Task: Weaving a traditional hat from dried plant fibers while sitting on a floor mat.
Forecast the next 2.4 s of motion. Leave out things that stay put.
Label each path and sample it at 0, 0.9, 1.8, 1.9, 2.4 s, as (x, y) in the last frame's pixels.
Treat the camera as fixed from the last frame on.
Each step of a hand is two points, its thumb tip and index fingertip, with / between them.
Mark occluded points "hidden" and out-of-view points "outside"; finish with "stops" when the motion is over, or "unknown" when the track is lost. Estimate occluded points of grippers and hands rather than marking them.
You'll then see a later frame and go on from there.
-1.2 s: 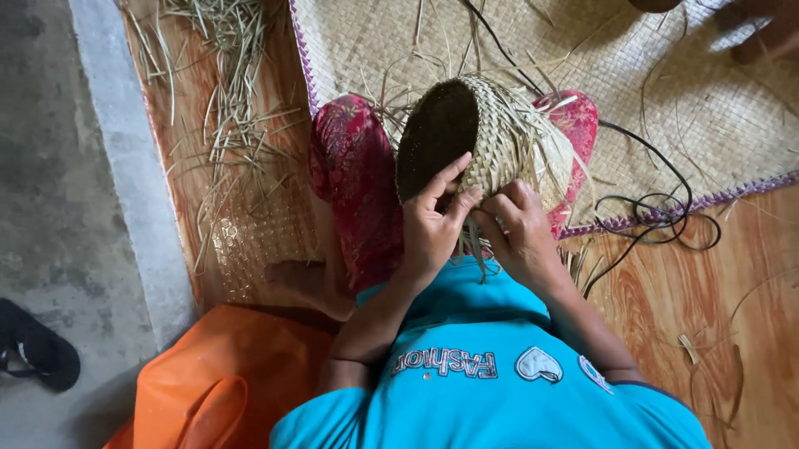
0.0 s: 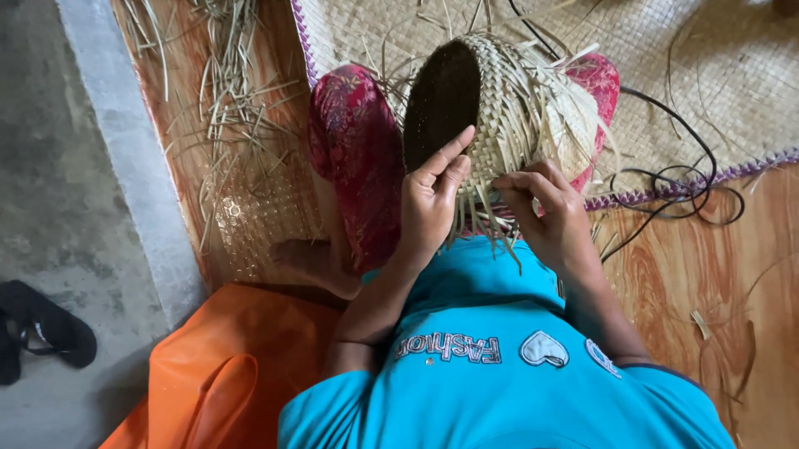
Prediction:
partly woven straw hat: (497, 112) (485, 113) stops
left hand: (469, 161)/(473, 134) (457, 154)/(439, 122) (458, 150)/(457, 121) (455, 149)/(455, 121) (462, 153)/(461, 123)
right hand: (499, 189)/(497, 185) (469, 238)/(473, 234) (442, 318)/(430, 308) (395, 334)/(366, 293) (486, 182)/(484, 180)

